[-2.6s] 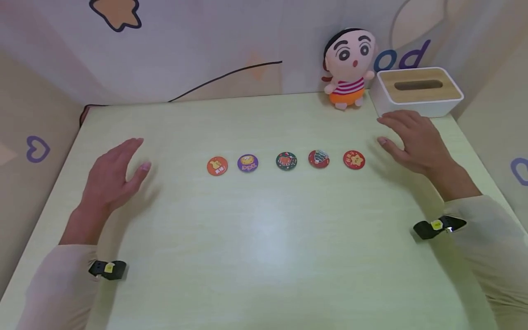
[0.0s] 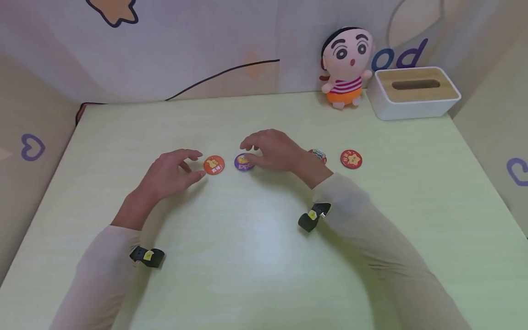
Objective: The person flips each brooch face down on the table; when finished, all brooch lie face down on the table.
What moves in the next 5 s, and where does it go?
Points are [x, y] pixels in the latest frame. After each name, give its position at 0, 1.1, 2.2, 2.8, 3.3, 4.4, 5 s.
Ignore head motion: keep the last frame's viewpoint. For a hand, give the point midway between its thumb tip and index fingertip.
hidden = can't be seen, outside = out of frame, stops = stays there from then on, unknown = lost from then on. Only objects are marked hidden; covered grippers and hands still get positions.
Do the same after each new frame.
right hand: [248, 155] [226, 165] [223, 165] [223, 165] [224, 165] [225, 161] [225, 158]

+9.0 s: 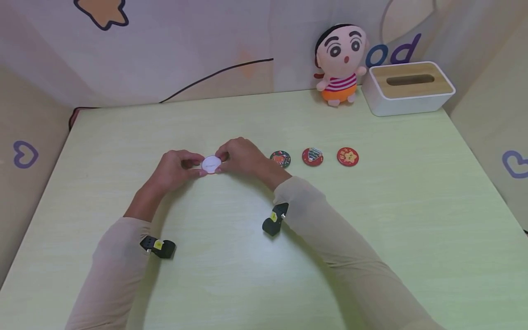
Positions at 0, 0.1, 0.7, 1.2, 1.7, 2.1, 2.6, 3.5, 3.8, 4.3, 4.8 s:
left hand: [212, 166] [211, 167] [206, 161] [222, 164] [237, 164] stops
right hand: [222, 165] [222, 165] [239, 153] [252, 155] [251, 161] [249, 163] stops

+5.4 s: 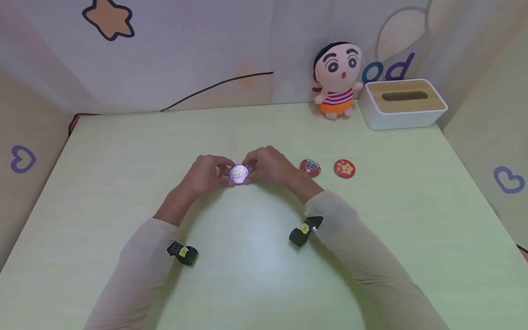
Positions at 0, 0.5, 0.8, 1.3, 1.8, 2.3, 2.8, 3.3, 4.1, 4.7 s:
left hand: [239, 175] [239, 174] [239, 173] [239, 172] [239, 169] [239, 168] [239, 166] stops
right hand: [247, 175] [249, 174] [248, 173] [249, 172] [249, 170] [248, 168] [249, 166] stops

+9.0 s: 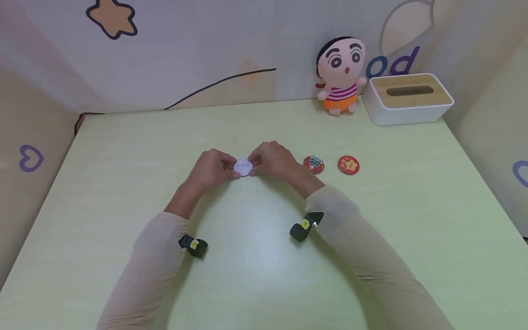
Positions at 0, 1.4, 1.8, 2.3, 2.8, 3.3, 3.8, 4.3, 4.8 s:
left hand: [242, 169] [240, 169] [239, 168] [254, 173] [271, 171] [279, 168] stops
right hand: [252, 169] [251, 168] [254, 165] [266, 166] [280, 167] [287, 167] stops

